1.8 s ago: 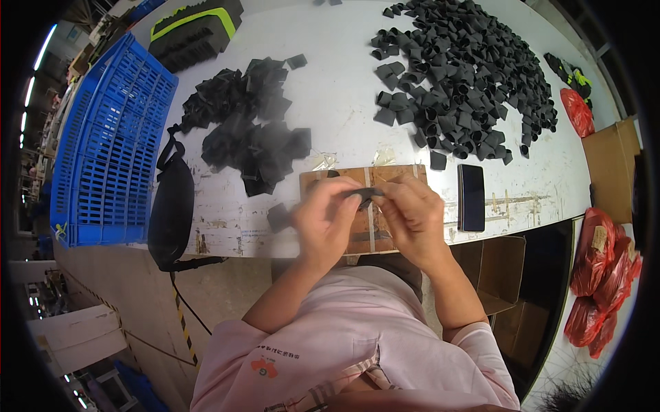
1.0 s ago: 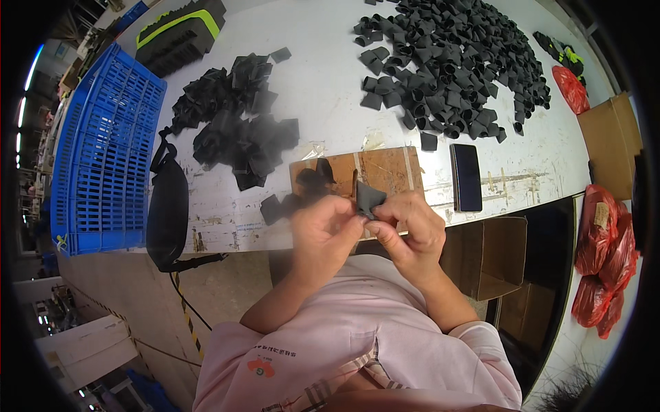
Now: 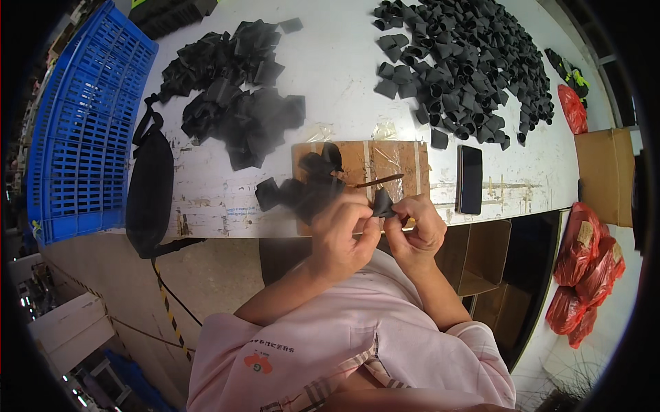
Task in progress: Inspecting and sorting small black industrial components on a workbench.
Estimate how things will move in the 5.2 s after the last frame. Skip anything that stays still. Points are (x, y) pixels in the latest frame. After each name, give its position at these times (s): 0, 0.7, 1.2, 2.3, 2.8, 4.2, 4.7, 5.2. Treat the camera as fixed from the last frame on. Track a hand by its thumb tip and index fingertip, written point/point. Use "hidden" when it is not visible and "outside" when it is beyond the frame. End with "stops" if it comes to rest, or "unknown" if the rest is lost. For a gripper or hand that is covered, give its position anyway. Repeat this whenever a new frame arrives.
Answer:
black fabric sleeve: (383, 204) (394, 216) (403, 232) hidden hidden hidden hidden hidden
black fabric sleeve: hidden hidden hidden (254, 189) (359, 229) (377, 202) (379, 177) (379, 182)
left hand: (373, 214)/(368, 212) (383, 214)/(388, 210) (394, 220)/(392, 222) (243, 194)/(242, 195) (321, 214)/(334, 210) (356, 191)/(356, 172) (361, 167)/(366, 150) (357, 168)/(360, 160)
right hand: (392, 214)/(399, 209) (398, 220)/(408, 211) (416, 240)/(433, 243) (371, 229)/(369, 225) (372, 210)/(362, 211) (398, 196)/(389, 214) (394, 167)/(387, 183) (375, 202)/(396, 175)

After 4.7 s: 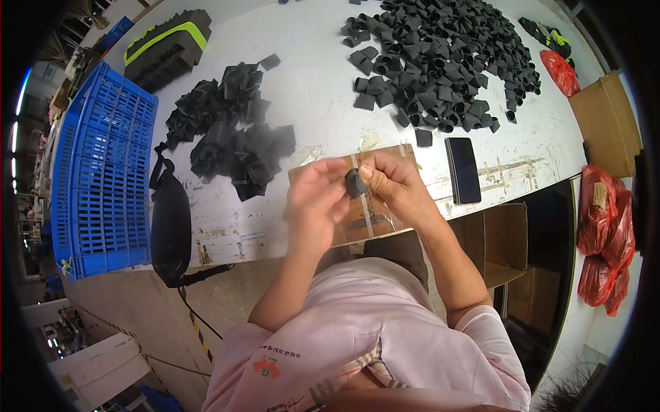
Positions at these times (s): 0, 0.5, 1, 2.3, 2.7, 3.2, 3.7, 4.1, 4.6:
black fabric sleeve: (355, 183) (349, 187) (338, 176) hidden hidden hidden hidden hidden hidden
black fabric sleeve: hidden hidden hidden (308, 179) (345, 215) (378, 219) (370, 224) (366, 223) (351, 206)
left hand: (337, 178)/(342, 162) (328, 179)/(328, 171) (307, 175)/(313, 170) (295, 178)/(291, 176) (322, 204)/(329, 204) (347, 220)/(356, 216) (356, 227)/(355, 225) (355, 226)/(354, 224) (341, 214)/(340, 208)
right hand: (362, 171)/(362, 187) (349, 205)/(363, 178) (353, 193)/(361, 176) (366, 215)/(365, 221) (371, 203)/(350, 204) (380, 211)/(374, 221) (369, 221)/(366, 232) (366, 224)/(364, 230) (361, 217)/(361, 207)

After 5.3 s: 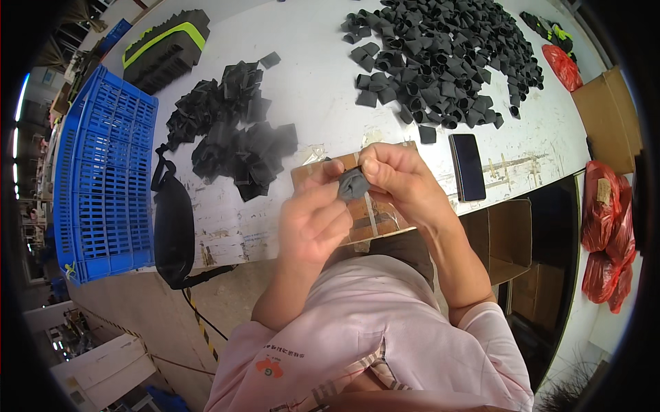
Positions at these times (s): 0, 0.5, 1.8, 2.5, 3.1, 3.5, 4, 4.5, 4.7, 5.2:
black fabric sleeve: (337, 169) (337, 169) (337, 169) (337, 169) (337, 169) (337, 169) (337, 169) (337, 169) (327, 175) (363, 219)
left hand: (328, 187)/(332, 171) (343, 192)/(342, 175) (318, 173)/(324, 168) (357, 185)/(356, 167) (349, 183)/(350, 171) (358, 186)/(360, 174) (353, 180)/(359, 172) (314, 165)/(312, 162) (327, 172)/(321, 168) (370, 211)/(370, 210)
right hand: (366, 161)/(369, 181) (368, 173)/(368, 189) (365, 190)/(373, 171) (365, 189)/(373, 183) (364, 191)/(371, 184) (365, 191)/(376, 185) (366, 186)/(374, 184) (373, 213)/(372, 215) (365, 217)/(368, 218) (369, 212)/(366, 211)

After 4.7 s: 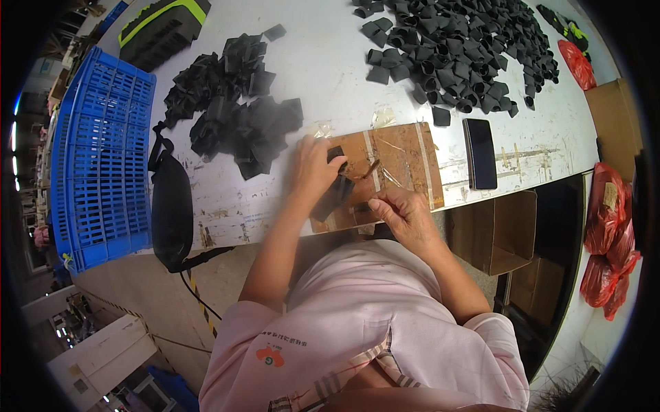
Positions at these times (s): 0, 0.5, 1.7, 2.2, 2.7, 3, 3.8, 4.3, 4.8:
black fabric sleeve: (336, 158) (379, 214) (382, 204) (371, 209) (374, 186) (377, 174) (421, 167) (439, 168) (394, 152)
left hand: (333, 152)/(325, 147) (379, 196)/(379, 195) (366, 200)/(369, 198) (357, 190)/(355, 180) (337, 171)/(345, 161) (344, 170)/(354, 152) (327, 163)/(329, 161) (324, 165)/(329, 164) (358, 169)/(352, 162)
right hand: (374, 202)/(376, 202) (378, 197)/(375, 195) (385, 200)/(394, 186) (377, 190)/(378, 183) (390, 150)/(384, 173) (379, 161)/(379, 176) (380, 177)/(384, 162) (379, 175)/(378, 156) (379, 180)/(378, 160)

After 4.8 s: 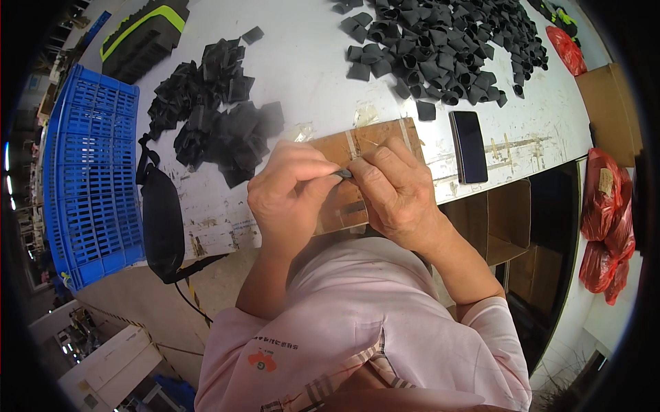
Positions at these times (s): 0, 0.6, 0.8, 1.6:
black fabric sleeve: hidden (329, 185) (331, 187) (346, 189)
left hand: (337, 174)/(330, 168) (332, 181)/(316, 177) (323, 185)/(316, 182) (332, 192)/(330, 184)
right hand: (361, 183)/(357, 164) (382, 165)/(379, 177) (370, 192)/(371, 199) (352, 192)/(358, 186)

